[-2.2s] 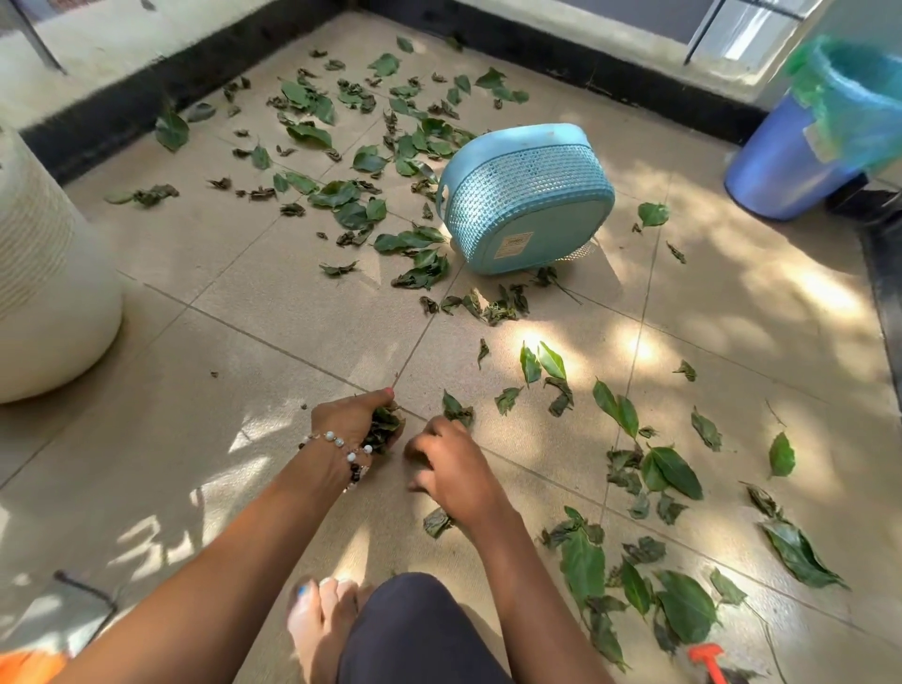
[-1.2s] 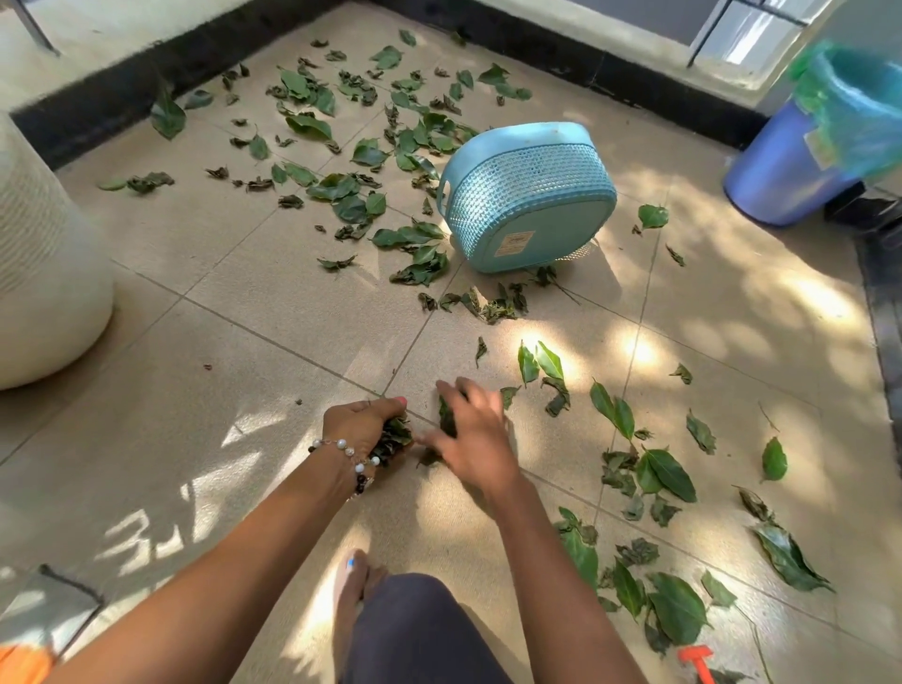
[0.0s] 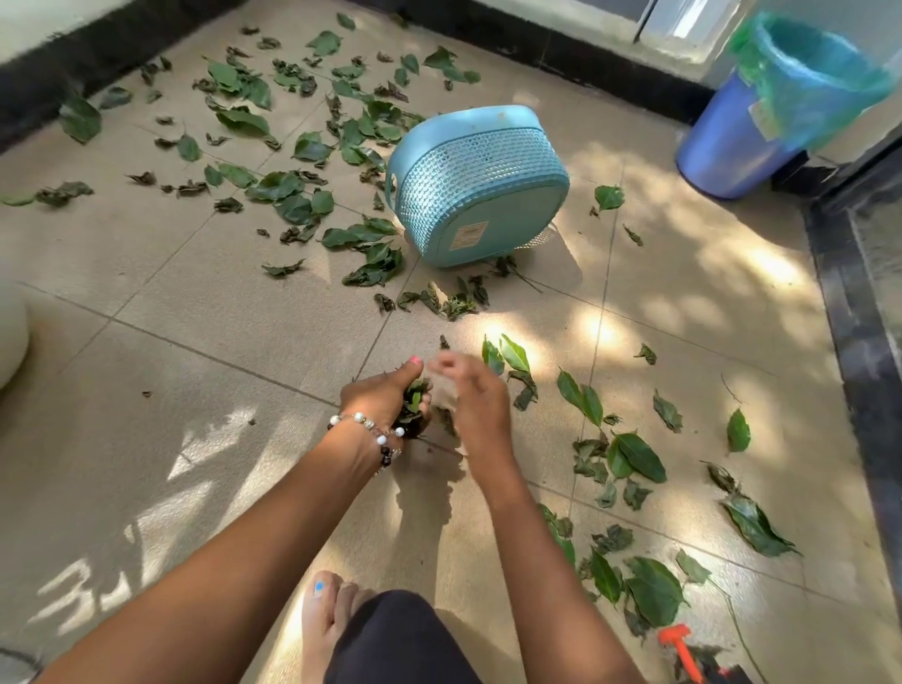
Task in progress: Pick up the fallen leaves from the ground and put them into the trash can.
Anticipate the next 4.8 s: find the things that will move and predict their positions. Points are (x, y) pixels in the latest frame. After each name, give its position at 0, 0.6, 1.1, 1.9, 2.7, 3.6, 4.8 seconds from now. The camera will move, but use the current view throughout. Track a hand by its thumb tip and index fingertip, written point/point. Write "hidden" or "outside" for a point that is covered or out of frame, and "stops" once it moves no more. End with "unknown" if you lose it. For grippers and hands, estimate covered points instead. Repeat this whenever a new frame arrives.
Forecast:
bunch of green and dried leaves: (413, 406) (396, 406) (373, 401) (387, 430) (386, 424) outside outside
left hand: (425, 361)/(419, 385) (409, 367)/(405, 383) (380, 358)/(374, 373) (397, 391)/(393, 409) (394, 385)/(388, 401) unknown
right hand: (453, 358)/(430, 362) (487, 399)/(472, 384) (442, 370)/(425, 326) (429, 450)/(440, 401) (480, 388)/(478, 385) unknown

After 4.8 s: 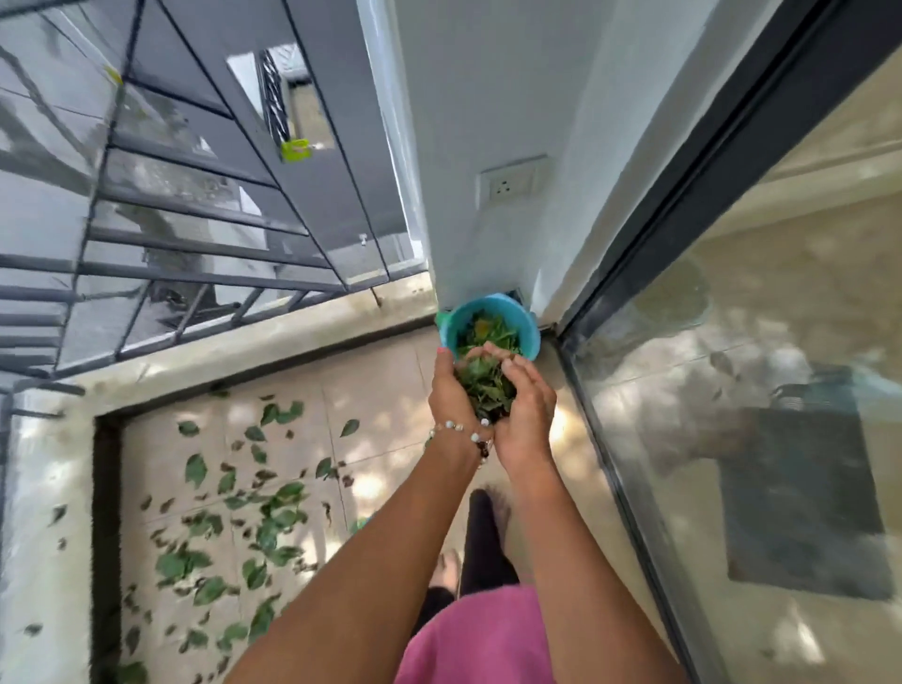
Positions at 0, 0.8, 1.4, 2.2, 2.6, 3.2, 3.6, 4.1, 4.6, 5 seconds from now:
bunch of green and dried leaves: (485, 384) (488, 344) (488, 344) (488, 344) (488, 344) (488, 344) hidden hidden hidden hidden
left hand: (455, 339)/(486, 357) (452, 309)/(469, 324) (526, 361)/(527, 375) outside outside outside outside (563, 679)/outside outside outside
right hand: (498, 368)/(489, 353) (523, 319)/(512, 329) (595, 385)/(570, 391) outside outside outside outside outside outside outside

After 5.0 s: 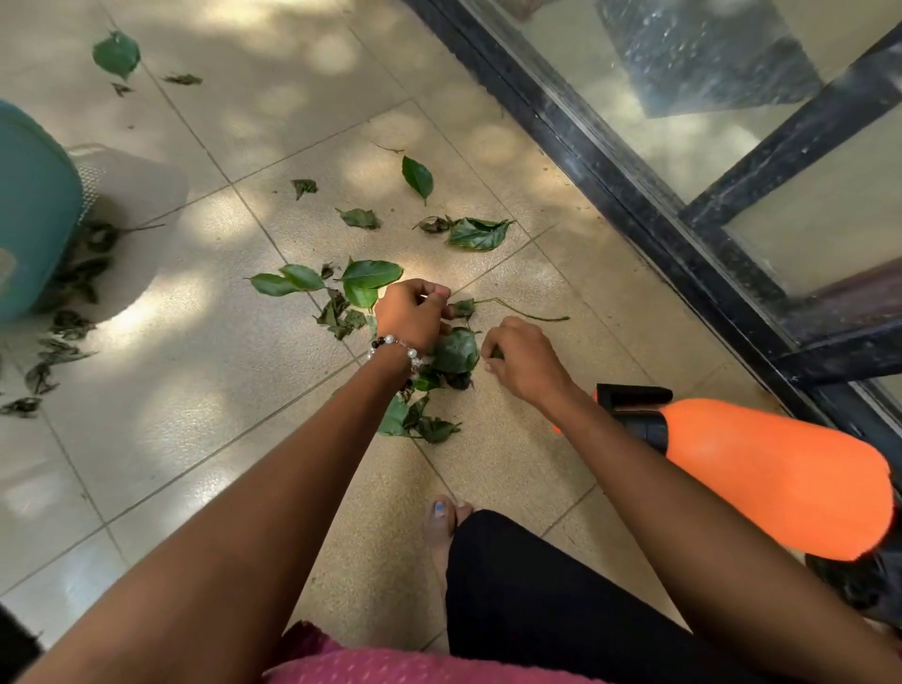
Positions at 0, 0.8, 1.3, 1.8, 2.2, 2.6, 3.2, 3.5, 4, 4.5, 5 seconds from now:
bunch of green and dried leaves: (419, 360) (391, 314) (421, 323) (393, 320) (385, 314) (376, 311) (404, 309) (396, 326) (378, 324) (370, 342) (370, 357)
left hand: (439, 290)/(448, 299) (380, 296)/(394, 291) (414, 295)/(433, 308) (375, 283)/(396, 295) (365, 276)/(390, 289) (350, 266)/(375, 282) (390, 281)/(413, 298) (384, 282)/(403, 295) (371, 290)/(375, 291) (364, 319)/(375, 302) (361, 306)/(375, 328)
right hand: (490, 361)/(487, 351) (449, 381)/(430, 326) (429, 297)/(433, 274) (480, 300)/(488, 282) (483, 294)/(487, 294) (455, 260)/(428, 218) (401, 265)/(402, 247) (397, 322)/(384, 312) (409, 351)/(424, 317) (404, 399)/(407, 363) (411, 371)/(403, 359)

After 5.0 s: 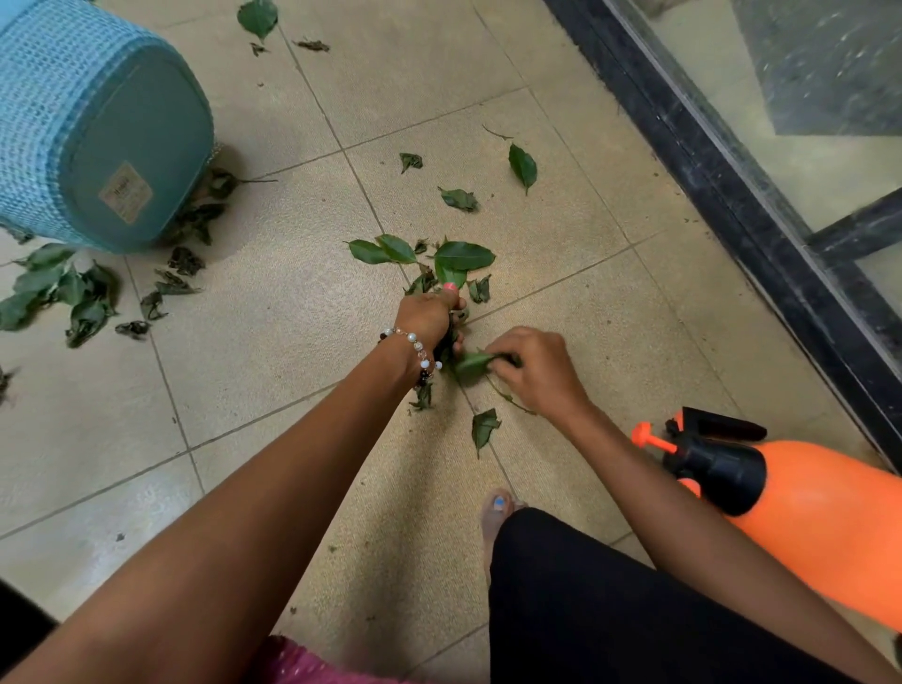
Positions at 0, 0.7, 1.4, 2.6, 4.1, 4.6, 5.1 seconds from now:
bunch of green and dried leaves: (447, 338) (473, 326) (430, 310) (384, 313) (408, 334) (380, 316) (389, 323)
left hand: (452, 286)/(463, 310) (460, 295)/(469, 300) (418, 272)/(429, 291) (370, 282)/(382, 296) (378, 293)/(386, 294) (361, 277)/(380, 284) (373, 279)/(390, 287)
right hand: (492, 359)/(484, 346) (481, 362)/(482, 291) (472, 421)/(476, 383) (462, 355)/(470, 358) (407, 331)/(378, 304) (412, 310)/(399, 279) (417, 263)/(418, 242)

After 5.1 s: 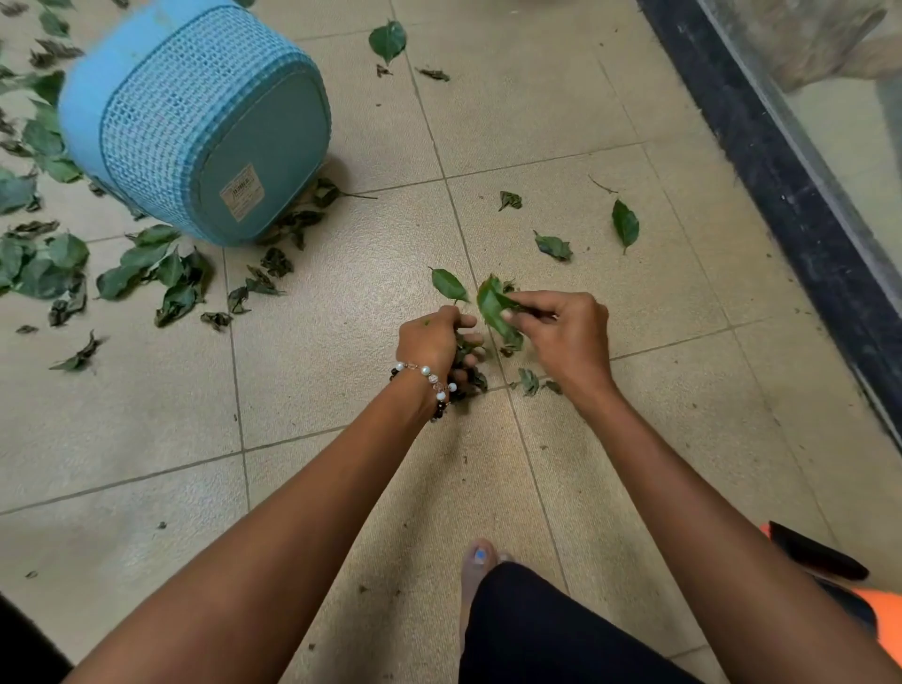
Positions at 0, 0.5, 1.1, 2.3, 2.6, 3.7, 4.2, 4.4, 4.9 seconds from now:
bunch of green and dried leaves: (464, 362) (466, 346) (427, 337) (437, 320) (431, 294) (455, 270) (486, 255) (489, 252) (472, 248)
left hand: (456, 315)/(472, 326) (458, 313)/(465, 320) (424, 315)/(426, 322) (433, 291)/(448, 291) (417, 246)/(428, 266) (441, 209)/(454, 250) (499, 214)/(493, 232) (508, 210)/(500, 230) (485, 207)/(479, 226)
right hand: (508, 310)/(512, 287) (489, 339)/(466, 310) (489, 378)/(490, 351) (435, 300)/(408, 279) (424, 249)/(414, 214) (467, 253)/(470, 234) (589, 217)/(587, 193) (591, 243)/(607, 218) (542, 257)/(529, 232)

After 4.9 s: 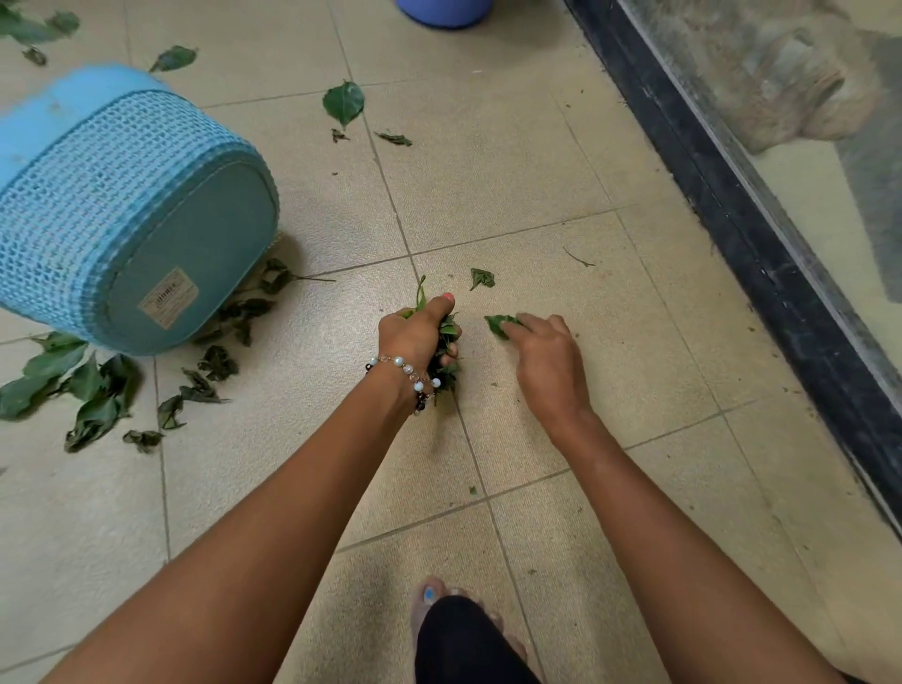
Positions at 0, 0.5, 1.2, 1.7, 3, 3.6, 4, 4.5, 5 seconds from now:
bunch of green and dried leaves: (443, 346) (418, 339) (416, 284) hidden outside outside stops
left hand: (455, 299)/(450, 319) (421, 288)/(417, 310) (350, 85)/(378, 103) unknown
right hand: (520, 343)/(504, 314) (483, 301)/(462, 273) (452, 187)/(438, 138) unknown

